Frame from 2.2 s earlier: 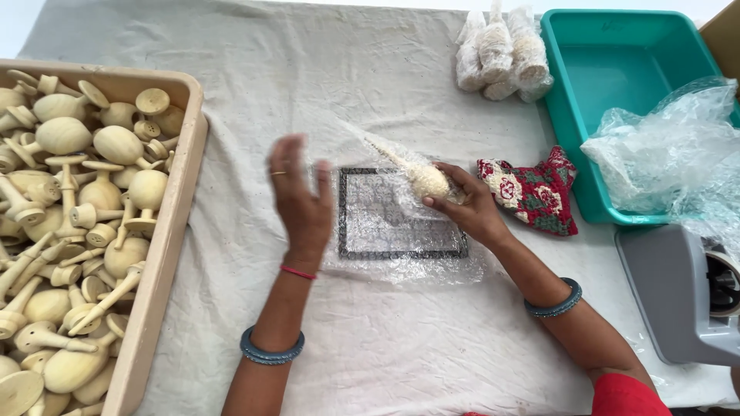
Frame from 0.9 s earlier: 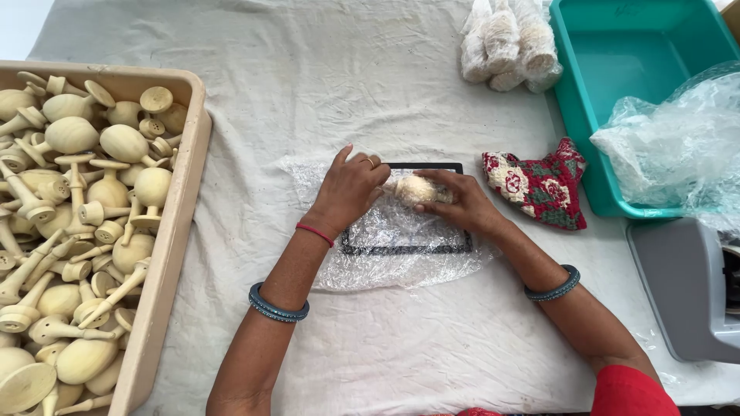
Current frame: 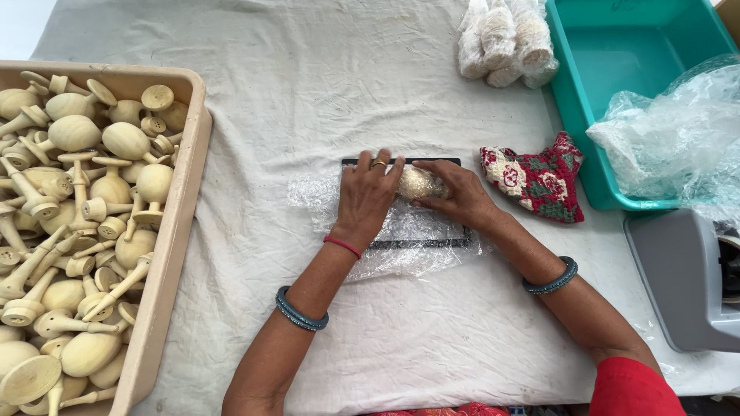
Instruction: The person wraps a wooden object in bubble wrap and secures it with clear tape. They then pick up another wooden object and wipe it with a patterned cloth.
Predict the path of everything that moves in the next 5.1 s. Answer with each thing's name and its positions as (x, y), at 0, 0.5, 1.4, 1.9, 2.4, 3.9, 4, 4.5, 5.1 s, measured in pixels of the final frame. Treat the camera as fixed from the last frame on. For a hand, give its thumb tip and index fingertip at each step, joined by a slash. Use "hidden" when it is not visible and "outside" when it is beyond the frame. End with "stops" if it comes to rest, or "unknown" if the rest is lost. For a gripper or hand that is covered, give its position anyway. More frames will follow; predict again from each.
wooden spindle-shaped piece: (410, 183) (418, 185) (415, 187) (406, 195) (408, 206) (409, 196) stops
left hand: (385, 179)/(400, 156) (395, 192)/(408, 168) (394, 187)/(405, 168) (397, 213)/(402, 181) (391, 213)/(398, 196) (355, 221)/(359, 203) (364, 221)/(368, 201) (370, 194)/(344, 177) (380, 186)/(375, 194)
right hand: (414, 205)/(414, 163) (495, 204)/(492, 184) (424, 201)/(419, 164) (417, 215)/(410, 184) (416, 213)/(413, 179) (424, 217)/(420, 187) (423, 216)/(419, 186) (424, 221)/(418, 191) (415, 227)/(420, 196)

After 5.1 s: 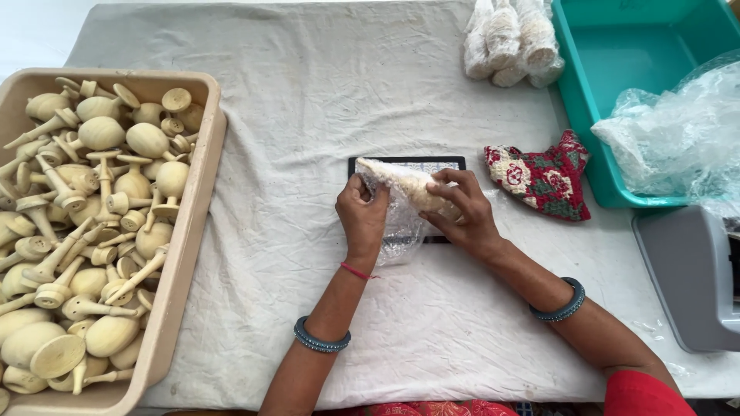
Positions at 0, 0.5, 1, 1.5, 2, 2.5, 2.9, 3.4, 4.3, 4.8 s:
wooden spindle-shaped piece: (416, 188) (410, 191) (415, 182) (418, 149) (399, 146) (404, 146) (419, 143) (403, 149) (392, 161) (385, 167)
bubble wrap sheet: (402, 206) (407, 200) (410, 190) (414, 159) (399, 150) (406, 151) (422, 153) (406, 155) (404, 174) (390, 175)
left hand: (387, 179)/(382, 187) (396, 177)/(393, 176) (396, 172)/(400, 178) (397, 143)/(406, 134) (386, 153)/(387, 168) (403, 153)/(407, 187) (369, 145)/(377, 132) (416, 154)/(411, 138) (399, 153)/(393, 140) (387, 155)/(384, 145)
right hand: (421, 218)/(426, 187) (413, 221)/(425, 189) (421, 209)/(424, 169) (425, 181)/(427, 136) (400, 181)/(408, 134) (401, 174)/(421, 137) (440, 148)/(422, 142) (426, 162)/(411, 150) (430, 152)/(431, 169) (455, 155)/(450, 136)

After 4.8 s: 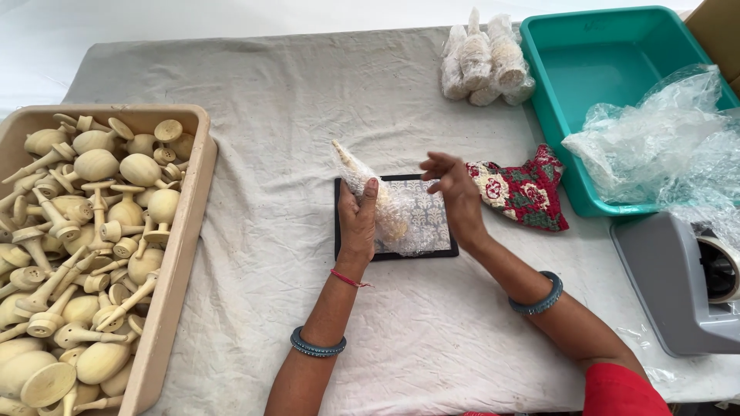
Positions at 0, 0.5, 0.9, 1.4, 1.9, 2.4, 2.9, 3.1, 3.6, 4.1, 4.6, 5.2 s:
wooden spindle-shaped piece: (370, 192) (366, 190) (366, 192) (377, 197) (381, 204) (351, 189) (339, 195) (349, 197) (362, 197) (383, 158) (397, 157) (372, 166)
bubble wrap sheet: (376, 199) (379, 200) (375, 201) (381, 204) (389, 212) (368, 196) (357, 202) (376, 211) (374, 209) (386, 164) (400, 164) (379, 170)
left hand: (372, 180)/(368, 170) (367, 178)/(355, 167) (370, 180)/(359, 170) (368, 187)/(372, 171) (367, 187)/(370, 173) (320, 176)/(329, 165) (312, 181)/(306, 173) (326, 178)/(330, 176) (346, 181)/(347, 176) (382, 149)/(377, 139) (384, 149)/(393, 137) (380, 160)/(356, 149)
right hand: (435, 178)/(430, 160) (404, 208)/(403, 193) (385, 204)/(398, 194) (392, 188)/(395, 180) (388, 188)/(412, 141) (403, 218)/(399, 190) (427, 208)/(420, 206) (428, 210)/(419, 178) (407, 230)/(399, 223) (407, 201)/(414, 194) (413, 191)/(411, 164) (418, 188)/(424, 158)

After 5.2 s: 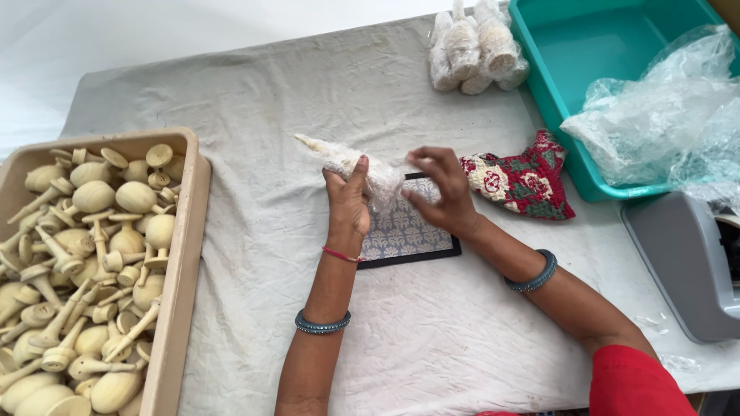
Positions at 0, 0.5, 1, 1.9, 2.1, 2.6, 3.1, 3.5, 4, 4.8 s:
wooden spindle-shaped piece: (358, 166) (362, 169) (359, 161) (378, 163) (383, 164) (392, 176) (398, 177) (392, 180) (395, 176) (388, 181)
bubble wrap sheet: (365, 170) (369, 173) (366, 164) (377, 165) (383, 166) (393, 182) (399, 182) (393, 184) (395, 181) (390, 186)
left hand: (365, 160)/(342, 151) (366, 156)/(345, 154) (384, 166)/(344, 145) (403, 182)/(378, 160) (409, 184)/(382, 156) (406, 193)/(384, 146) (394, 187)/(381, 159) (383, 188)/(382, 171) (388, 188)/(388, 173) (380, 186)/(387, 169)
right hand: (403, 185)/(406, 155) (385, 207)/(388, 199) (389, 190)/(402, 180) (386, 183)/(397, 153) (386, 177)/(401, 163) (404, 166)/(408, 162) (407, 165)/(404, 167) (406, 169)/(400, 169) (403, 173)/(408, 177) (426, 181)/(426, 174)

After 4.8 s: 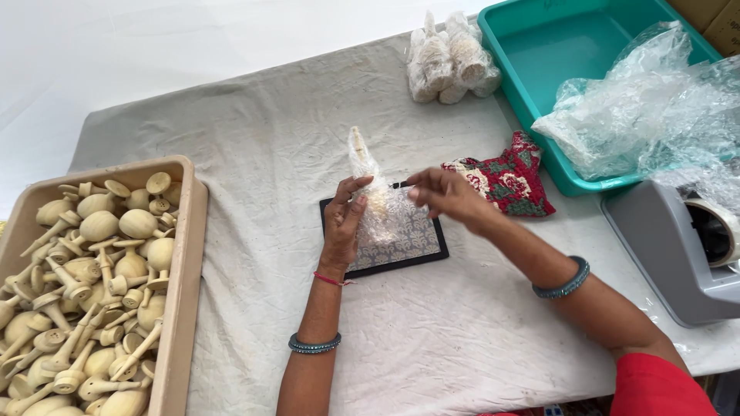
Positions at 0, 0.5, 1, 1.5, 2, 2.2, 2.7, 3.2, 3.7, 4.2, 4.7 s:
wooden spindle-shaped piece: (373, 193) (380, 199) (386, 199) (393, 200) (395, 196) (394, 199) (375, 201) (379, 201) (366, 205) (376, 195) (375, 192)
bubble wrap sheet: (376, 198) (382, 203) (387, 204) (394, 205) (396, 200) (395, 203) (378, 205) (380, 206) (366, 208) (376, 198) (375, 195)
left hand: (366, 198)/(372, 181) (370, 200)/(377, 185) (379, 208)/(382, 194) (387, 211)/(374, 189) (382, 201)/(379, 186) (383, 201)/(383, 186) (372, 197)/(377, 190) (371, 200)/(378, 189) (359, 214)/(357, 205) (368, 191)/(375, 185) (368, 188)/(373, 182)
right hand: (411, 189)/(410, 183) (399, 201)/(399, 200) (403, 209)/(390, 198) (401, 198)/(393, 184) (400, 197)/(400, 187) (399, 200)/(399, 190) (403, 194)/(398, 184) (398, 208)/(403, 203) (453, 222)/(453, 213) outside outside

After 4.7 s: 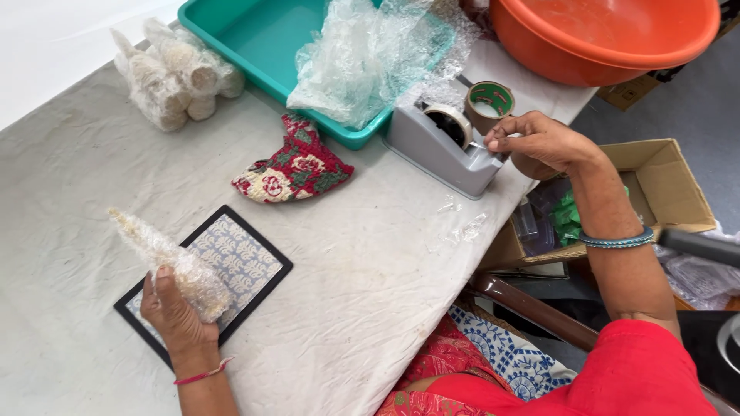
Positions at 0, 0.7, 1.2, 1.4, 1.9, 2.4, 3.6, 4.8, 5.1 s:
wooden spindle-shaped piece: (178, 266) (175, 269) (183, 268) (191, 267) (192, 258) (224, 246) (218, 250) (188, 257) (194, 255)
bubble wrap sheet: (180, 269) (178, 271) (185, 271) (195, 270) (197, 261) (228, 250) (223, 253) (193, 260) (200, 258)
strip of clear tape: (482, 149) (516, 157) (505, 155) (509, 157) (518, 134) (282, 250) (223, 242) hidden hidden
left hand: (164, 269)/(171, 255) (160, 271)/(171, 259) (167, 275)/(173, 262) (179, 272)/(185, 265) (183, 262)/(189, 246) (218, 251)/(220, 236) (215, 253)/(217, 239) (176, 260)/(180, 246) (181, 261)/(185, 247)
right hand: (494, 149)/(488, 149) (531, 157)/(531, 167) (523, 169)/(520, 176) (531, 171)/(525, 176) (537, 152)/(543, 163) (286, 259)/(302, 253) (223, 240)/(233, 237) (230, 261)/(220, 249) (215, 283)/(203, 243)

